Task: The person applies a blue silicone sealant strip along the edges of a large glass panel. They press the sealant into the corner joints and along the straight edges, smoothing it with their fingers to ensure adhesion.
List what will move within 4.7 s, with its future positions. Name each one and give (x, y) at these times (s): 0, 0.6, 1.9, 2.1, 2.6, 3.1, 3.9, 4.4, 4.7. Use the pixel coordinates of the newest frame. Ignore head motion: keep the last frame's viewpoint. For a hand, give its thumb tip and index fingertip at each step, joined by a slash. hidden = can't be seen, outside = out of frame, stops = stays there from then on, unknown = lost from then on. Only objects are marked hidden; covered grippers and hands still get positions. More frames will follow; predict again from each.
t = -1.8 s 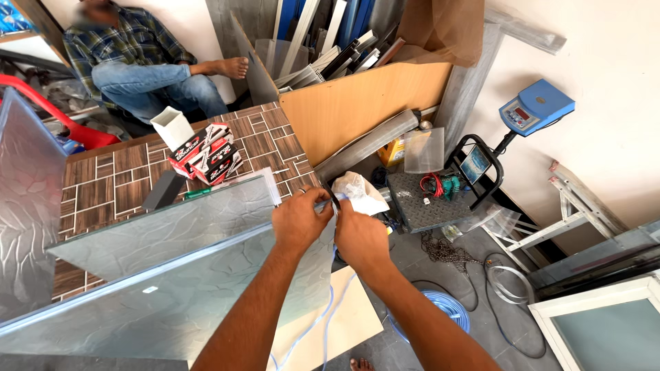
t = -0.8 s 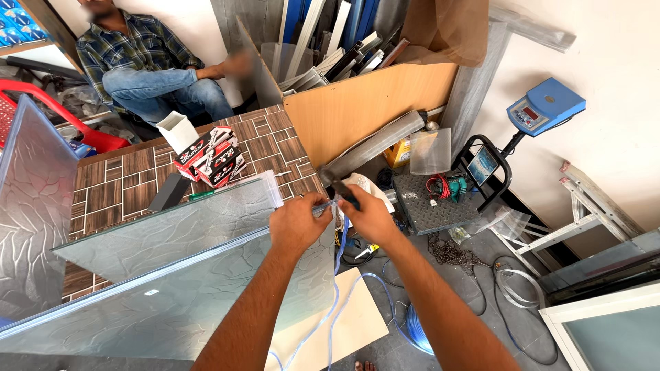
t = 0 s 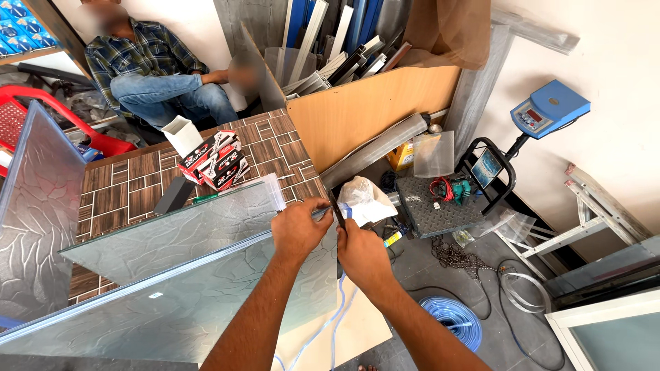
large textured glass panel: (196, 311) (197, 311) (217, 271) (216, 268) (216, 272) (218, 268) (221, 274) (223, 277) (220, 290)
blue silicone sealant strip: (345, 210) (340, 212) (330, 218) (333, 211) (327, 210) (330, 209) (334, 220) (336, 223) (338, 228)
dark knife with blue handle: (337, 209) (345, 206) (340, 215) (352, 205) (337, 212) (341, 214) (325, 214) stops
left hand: (330, 213)/(326, 205) (329, 213)/(324, 205) (324, 219)/(314, 196) (326, 217)/(311, 201) (325, 220)/(310, 207) (327, 218)/(315, 194) (331, 216)/(314, 211) (333, 216)/(318, 210) (335, 219)/(321, 211)
right hand: (339, 228)/(347, 231) (349, 228)/(352, 227) (331, 225)/(335, 224) (344, 210)/(338, 206) (332, 217)/(330, 204) (334, 225)/(332, 213) (334, 205)/(341, 214) (352, 221)/(336, 220) (351, 218)/(334, 229)

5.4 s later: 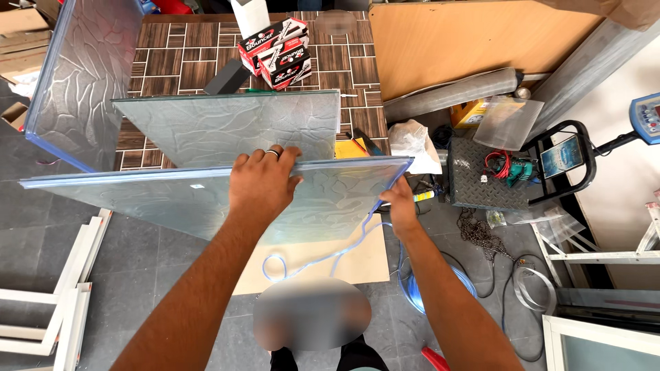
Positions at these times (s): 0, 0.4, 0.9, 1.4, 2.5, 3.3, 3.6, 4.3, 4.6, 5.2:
large textured glass panel: (242, 204) (252, 203) (254, 210) (274, 225) (381, 223) (276, 234) (178, 236) (164, 224) (173, 221) (191, 212)
blue silicone sealant strip: (397, 177) (397, 174) (397, 186) (416, 206) (547, 188) (382, 185) (226, 204) (108, 199) (91, 196) (72, 195)
left hand: (297, 181)/(294, 153) (296, 180)/(293, 152) (224, 198)/(215, 187) (232, 224)/(220, 214) (329, 224)/(316, 214) (192, 240)/(177, 223) (96, 247)/(88, 234) (75, 240)/(67, 237) (81, 234)/(74, 231) (83, 226)/(78, 224)
right hand: (384, 196)/(383, 168) (370, 193)/(378, 169) (364, 201)/(367, 194) (382, 217)/(385, 211) (497, 201)/(506, 187) (362, 204)/(373, 191) (220, 224)/(238, 207) (104, 219)/(103, 211) (100, 213)/(94, 210) (85, 218)/(76, 215)

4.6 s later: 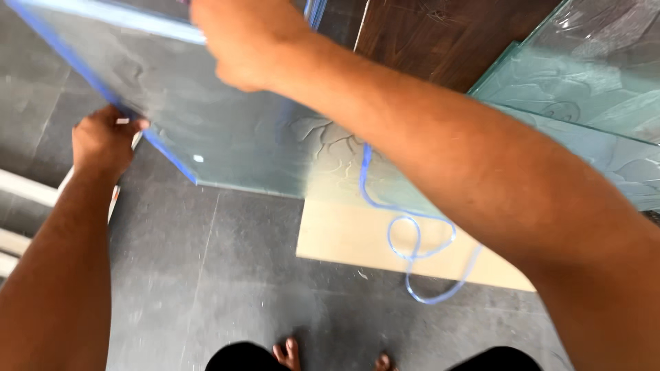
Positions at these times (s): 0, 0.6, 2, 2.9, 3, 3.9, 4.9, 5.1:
large textured glass panel: (315, 139) (357, 129) (392, 155) (413, 164) (407, 168) (442, 171) (467, 185) (466, 172)
blue silicone sealant strip: (201, 37) (170, 20) outside (334, 33) (373, 34) (480, 26) (577, 21) (568, 25)
left hand: (144, 123)/(131, 115) (148, 113)/(137, 108) (205, 65)/outside (285, 71)/outside (283, 73)/outside (365, 90)/outside (425, 106)/outside (419, 90)/(401, 27)
right hand: (234, 56)/(225, 44) (215, 42)/(196, 28) outside (359, 43)/(349, 46) (428, 46)/(412, 35) (544, 35)/(538, 27) (646, 35)/(649, 21) (641, 26)/(635, 19)

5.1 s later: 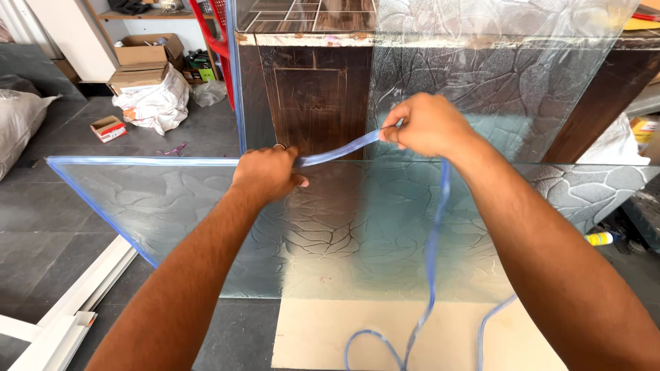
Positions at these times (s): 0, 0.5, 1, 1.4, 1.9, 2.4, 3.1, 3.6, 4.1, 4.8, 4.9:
large textured glass panel: (356, 229) (357, 228) (351, 234) (335, 240) (334, 241) (365, 229) (381, 237) (371, 241) (365, 239) (359, 242) (357, 240)
blue silicone sealant strip: (363, 141) (368, 154) (370, 157) (406, 225) (452, 162) (447, 145) (494, 171) (515, 218) (522, 195) (505, 186) (513, 167)
left hand: (307, 185)/(291, 157) (347, 186)/(333, 153) (360, 192)/(349, 157) (360, 188)/(352, 163) (363, 192)/(342, 177) (387, 191)/(371, 154) (417, 195)/(389, 166) (447, 191)/(424, 163) (462, 196)/(451, 156) stops
right hand: (382, 137)/(385, 134) (381, 156)/(382, 153) (373, 153)/(377, 154) (461, 280)/(446, 271) (486, 164)/(491, 160) (478, 144)/(478, 137) (541, 177)/(532, 170) (572, 257)/(555, 261) outside/(644, 222) (533, 201)/(530, 190) (551, 172)/(548, 166)

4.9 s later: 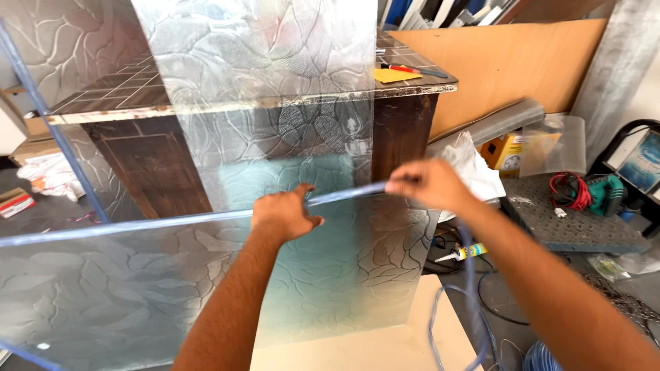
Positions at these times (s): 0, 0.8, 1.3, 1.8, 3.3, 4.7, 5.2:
large textured glass panel: (222, 283) (227, 288) (234, 278) (245, 273) (262, 266) (264, 261) (259, 264)
blue silicone sealant strip: (361, 191) (377, 183) (391, 184) (398, 179) (420, 175) (434, 181) (437, 185)
dark knife with blue handle: (430, 72) (430, 72) (430, 72) (430, 72) (430, 72) (418, 66) (541, 136)
left hand: (321, 223)/(308, 187) (340, 224)/(318, 203) (338, 216)/(320, 194) (367, 215)/(353, 190) (400, 209)/(385, 194) (421, 202)/(410, 175) (421, 184)/(412, 179)
right hand: (389, 190)/(391, 184) (399, 179)/(410, 175) (418, 185)/(426, 178) (419, 176)/(419, 170) (439, 173)/(426, 166) (435, 97)/(430, 80) (526, 166)/(529, 163)

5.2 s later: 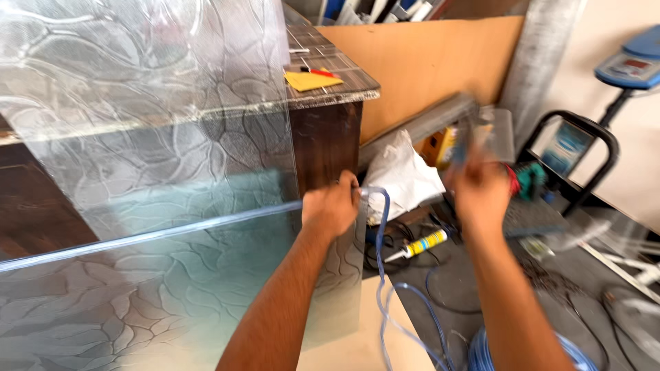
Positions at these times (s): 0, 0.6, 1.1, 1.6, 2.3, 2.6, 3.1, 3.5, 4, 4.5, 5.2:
large textured glass panel: (186, 299) (204, 285) (224, 285) (215, 288) (195, 297) (184, 300) (186, 303) (192, 302) (197, 302) (200, 298) (202, 296)
blue silicone sealant strip: (376, 191) (371, 187) (378, 186) (376, 189) (364, 195) (365, 194) (381, 194) (380, 196) (376, 193) (370, 191) (378, 192)
dark knife with blue handle: (466, 139) (386, 203) (367, 195) (364, 195) (365, 190) (365, 187) (372, 198) (386, 202) (367, 177) (374, 187) (371, 193)
right hand: (457, 168)/(460, 164) (392, 216)/(395, 209) (372, 218)/(378, 202) (367, 219)/(373, 203) (371, 208)/(375, 202) (369, 201)/(374, 197) (380, 225)/(384, 213) (393, 224)/(397, 209) (379, 194)/(381, 189) (379, 202)/(383, 191) (375, 213)/(381, 205)

